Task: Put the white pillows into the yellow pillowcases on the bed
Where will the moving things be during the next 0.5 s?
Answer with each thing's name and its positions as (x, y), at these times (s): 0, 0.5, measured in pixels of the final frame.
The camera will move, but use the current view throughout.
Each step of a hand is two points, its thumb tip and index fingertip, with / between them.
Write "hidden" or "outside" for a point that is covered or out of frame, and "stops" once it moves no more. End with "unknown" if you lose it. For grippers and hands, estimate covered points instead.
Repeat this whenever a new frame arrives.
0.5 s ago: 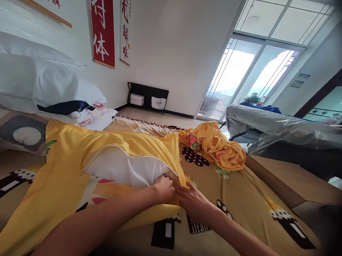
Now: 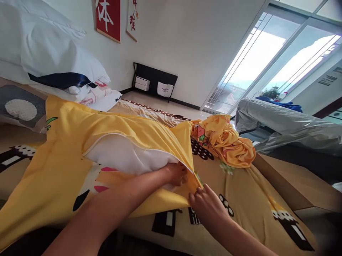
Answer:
right hand: (195, 200)/(193, 203) (197, 195)/(191, 195)

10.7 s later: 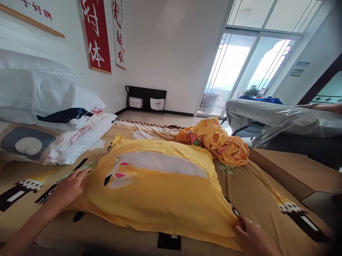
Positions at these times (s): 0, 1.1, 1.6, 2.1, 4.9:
yellow pillowcase with cartoon print: (155, 185) (149, 181) (154, 184) (159, 183) (156, 182)
white pillow: (159, 164) (153, 158) (159, 161) (163, 160) (162, 161)
left hand: (90, 179)/(92, 175) (145, 155)/(134, 159) (142, 170)/(131, 166) (135, 167)/(122, 168) (131, 159)/(118, 163)

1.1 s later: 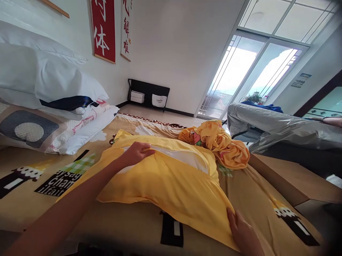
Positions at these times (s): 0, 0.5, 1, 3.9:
left hand: (155, 152)/(143, 155) (151, 167)/(139, 162) (142, 162)/(128, 162) (138, 155)/(125, 157)

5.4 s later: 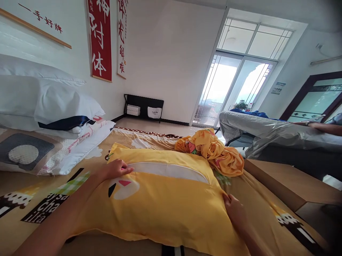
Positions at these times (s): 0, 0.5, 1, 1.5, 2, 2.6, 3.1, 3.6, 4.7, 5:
yellow pillowcase with cartoon print: (158, 192) (159, 194) (158, 192) (158, 192) (165, 190) (163, 180) (157, 193) (158, 195) (159, 191) (159, 192)
white pillow: (164, 171) (165, 170) (164, 170) (162, 170) (166, 165) (164, 150) (161, 169) (164, 169) stops
left hand: (133, 170)/(120, 172) (136, 171)/(123, 174) (136, 170)/(125, 174) (121, 167)/(122, 165) (116, 150)/(120, 151) (103, 139)/(106, 142) (123, 166)/(124, 166) (135, 181)/(133, 176) (138, 169)/(127, 170) (137, 168)/(126, 169)

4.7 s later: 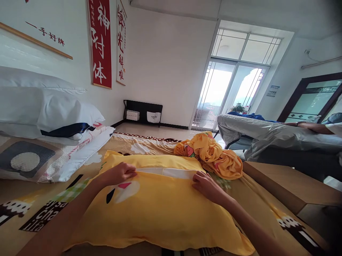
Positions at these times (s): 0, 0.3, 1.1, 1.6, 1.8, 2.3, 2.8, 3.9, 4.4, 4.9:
right hand: (195, 184)/(195, 185) (194, 182)/(197, 184) (194, 182)/(196, 184) (194, 182)/(197, 185) (194, 182)/(196, 184) (194, 182)/(197, 185) (194, 182)/(197, 186) (202, 184)/(207, 190) (201, 183)/(206, 188) (201, 176)/(202, 178)

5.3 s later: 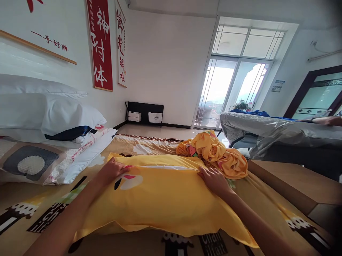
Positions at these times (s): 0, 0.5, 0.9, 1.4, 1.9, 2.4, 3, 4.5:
yellow pillowcase with cartoon print: (163, 192) (163, 190) (160, 197) (162, 204) (162, 205) (163, 204) (162, 205) (170, 194)
white pillow: (165, 168) (165, 171) (165, 174) (165, 178) (166, 178) (166, 178) (166, 178) hidden
left hand: (130, 169)/(123, 173) (123, 153)/(114, 161) (124, 156)/(117, 165) (135, 177)/(123, 188) (135, 178)/(123, 188) (135, 178)/(123, 188) (135, 178)/(123, 188) (127, 135)/(116, 147)
right hand: (199, 173)/(199, 170) (205, 163)/(207, 166) (204, 169)/(208, 174) (194, 190)/(199, 199) (195, 190)/(200, 199) (195, 190)/(201, 199) (195, 190)/(201, 199) (211, 163)/(218, 173)

